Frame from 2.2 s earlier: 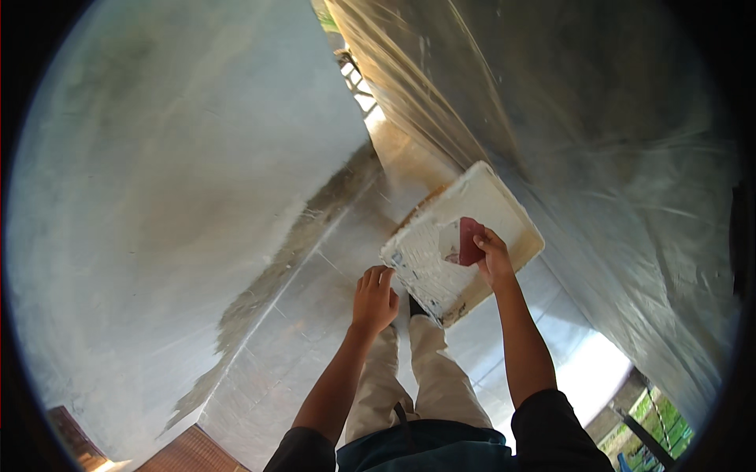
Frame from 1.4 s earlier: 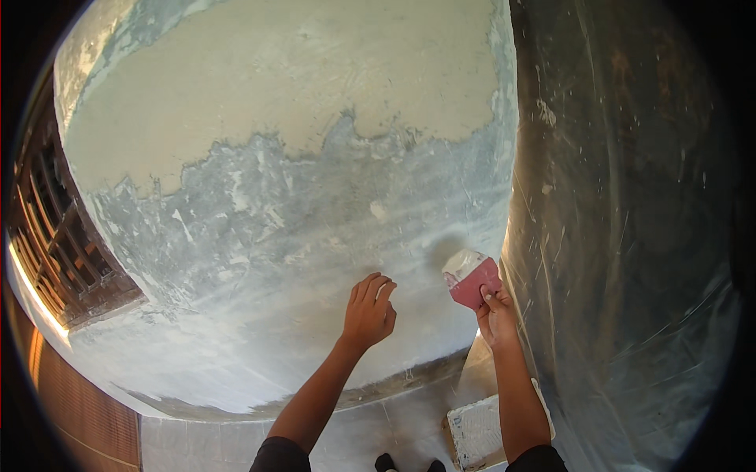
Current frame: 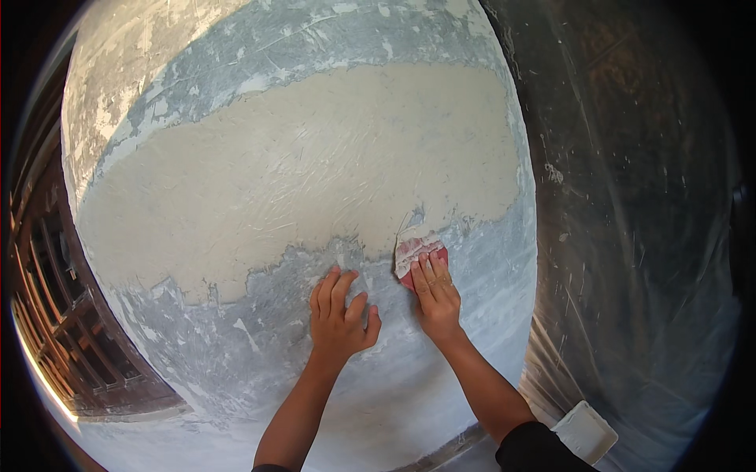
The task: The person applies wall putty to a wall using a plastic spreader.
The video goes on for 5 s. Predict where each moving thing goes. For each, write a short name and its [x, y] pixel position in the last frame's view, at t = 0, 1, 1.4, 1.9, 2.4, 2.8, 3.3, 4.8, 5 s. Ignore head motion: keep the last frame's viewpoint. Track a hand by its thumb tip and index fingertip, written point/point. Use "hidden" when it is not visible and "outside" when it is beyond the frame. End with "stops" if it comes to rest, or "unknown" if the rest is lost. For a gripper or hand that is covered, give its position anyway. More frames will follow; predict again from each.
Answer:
red plastic putty spreader: [419, 258] [427, 272] [443, 273] [421, 220] [413, 212] [414, 199] [431, 199] [447, 198] [454, 174]
left hand: [367, 306]/[363, 294] [365, 298]/[360, 283] [373, 285]/[370, 270] [377, 287]/[371, 275] stops
right hand: [422, 283]/[415, 261] [431, 297]/[421, 277] [467, 283]/[454, 271] [439, 206]/[419, 197] [430, 195]/[412, 181] [434, 187]/[419, 171] [449, 184]/[439, 166] [464, 192]/[456, 176] [466, 177]/[459, 161]

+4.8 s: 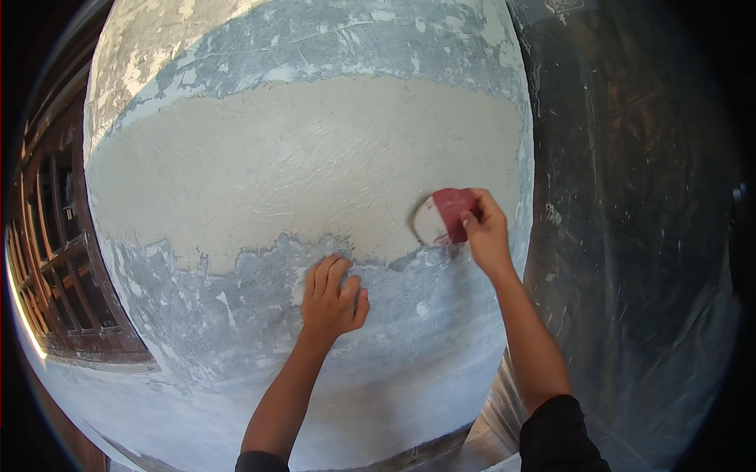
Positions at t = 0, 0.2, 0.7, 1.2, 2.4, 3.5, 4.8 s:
red plastic putty spreader: [443, 217] [454, 196] [430, 210] [469, 195] [440, 246] [457, 240] [456, 230]
right hand: [460, 215]/[455, 198] [465, 201]/[462, 184] [457, 201]/[454, 184] [478, 198]/[477, 182] [457, 251]/[462, 236] [477, 247]/[479, 232] [475, 231]/[476, 217]

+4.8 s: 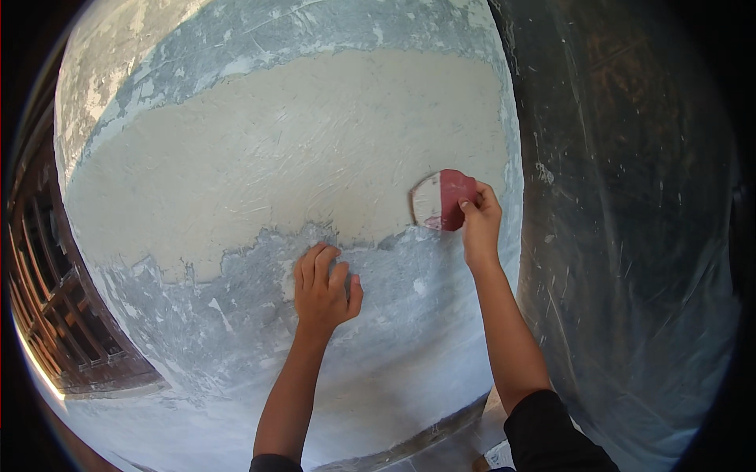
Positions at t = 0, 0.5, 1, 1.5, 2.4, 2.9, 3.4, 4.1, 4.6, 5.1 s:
red plastic putty spreader: [444, 199] [464, 255] [470, 325] [515, 384] [560, 456] [555, 462] [552, 465] [527, 458] [515, 409] [481, 352]
left hand: [351, 276]/[343, 265] [356, 279]/[352, 268] [412, 353]/[415, 343] [465, 424]/[474, 413] outside outside outside outside/[488, 468] [471, 432]/[474, 417] [439, 385]/[443, 368]
right hand: [464, 199]/[464, 184] [482, 255]/[484, 242] [485, 325]/[486, 314] [527, 383]/[527, 377] [567, 455]/[571, 449] [562, 462]/[565, 457] [559, 465]/[563, 461] [535, 458]/[537, 455] [523, 414]/[525, 404] [491, 360]/[491, 347]

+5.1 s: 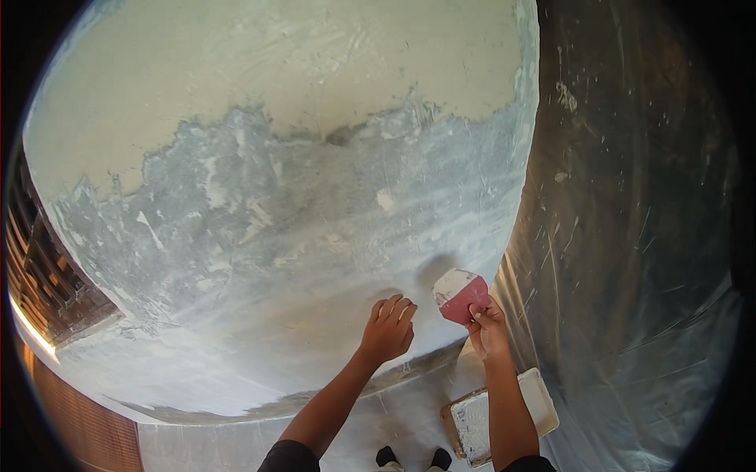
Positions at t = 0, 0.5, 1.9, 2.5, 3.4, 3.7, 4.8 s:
red plastic putty spreader: [461, 295] [434, 163] [443, 139] [438, 82] [434, 93] [436, 98] [460, 96]
left hand: [407, 325]/[413, 307] [344, 212]/[354, 190] [349, 208]/[347, 188] stops
right hand: [471, 308]/[472, 292] [440, 195]/[444, 170] [472, 152]/[465, 125] [455, 81]/[448, 54] [461, 84]/[459, 59] [464, 91]/[461, 66] [474, 98]/[479, 78]

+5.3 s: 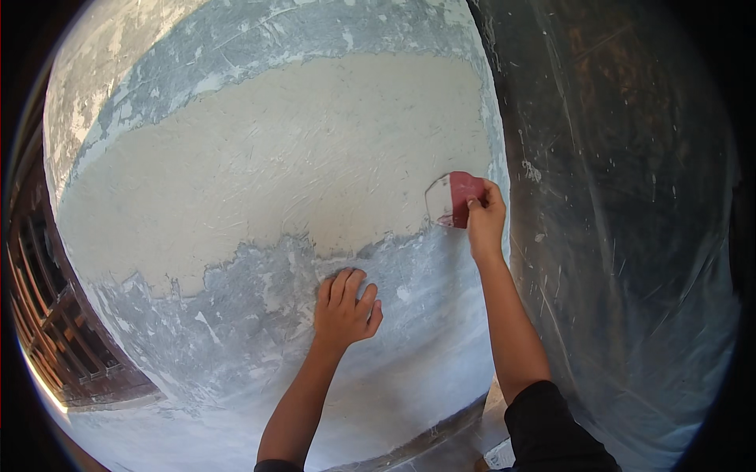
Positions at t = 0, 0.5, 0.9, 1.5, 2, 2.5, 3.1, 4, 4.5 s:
red plastic putty spreader: [454, 199] [425, 222] [431, 222] [435, 209] [453, 223] [442, 230] [440, 229] [499, 347] [550, 429]
left hand: [374, 302]/[369, 290] [371, 303]/[367, 289] [371, 303]/[367, 290] [372, 303]/[367, 289] [372, 303]/[368, 288] [373, 303]/[368, 288] [373, 302]/[369, 286] [450, 383]/[458, 374] [480, 454]/[491, 442]
right hand: [464, 200]/[466, 183] [450, 217]/[453, 202] [449, 223]/[452, 208] [454, 212]/[456, 197] [464, 225]/[467, 212] [459, 233]/[461, 218] [458, 232]/[461, 218] [513, 349]/[516, 338] [560, 429]/[561, 423]

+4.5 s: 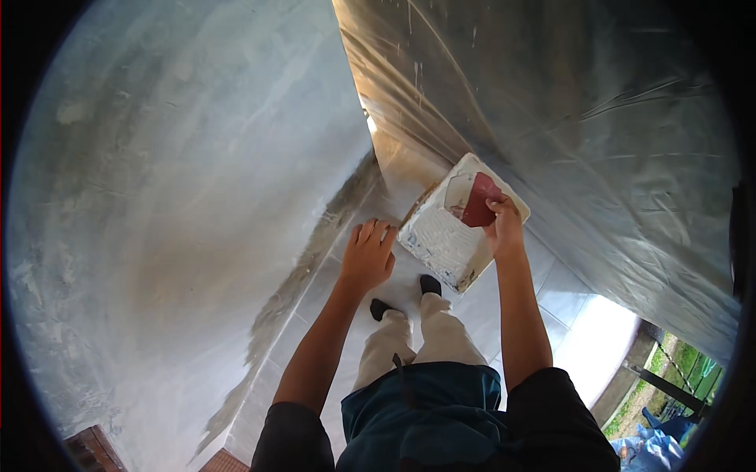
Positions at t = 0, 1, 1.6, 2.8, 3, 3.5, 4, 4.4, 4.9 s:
red plastic putty spreader: [472, 199] [492, 228] [491, 230] [445, 195] [424, 174] [275, 89] [148, 41] hidden [116, 13]
left hand: [385, 252]/[393, 234] [433, 284]/[433, 263] unknown
right hand: [487, 200]/[487, 190] [499, 229]/[500, 219] [498, 229]/[498, 221] [463, 202]/[458, 183] [444, 184]/[435, 160] [309, 98]/[295, 69] [183, 35]/[177, 11] outside [135, 52]/[95, 37]

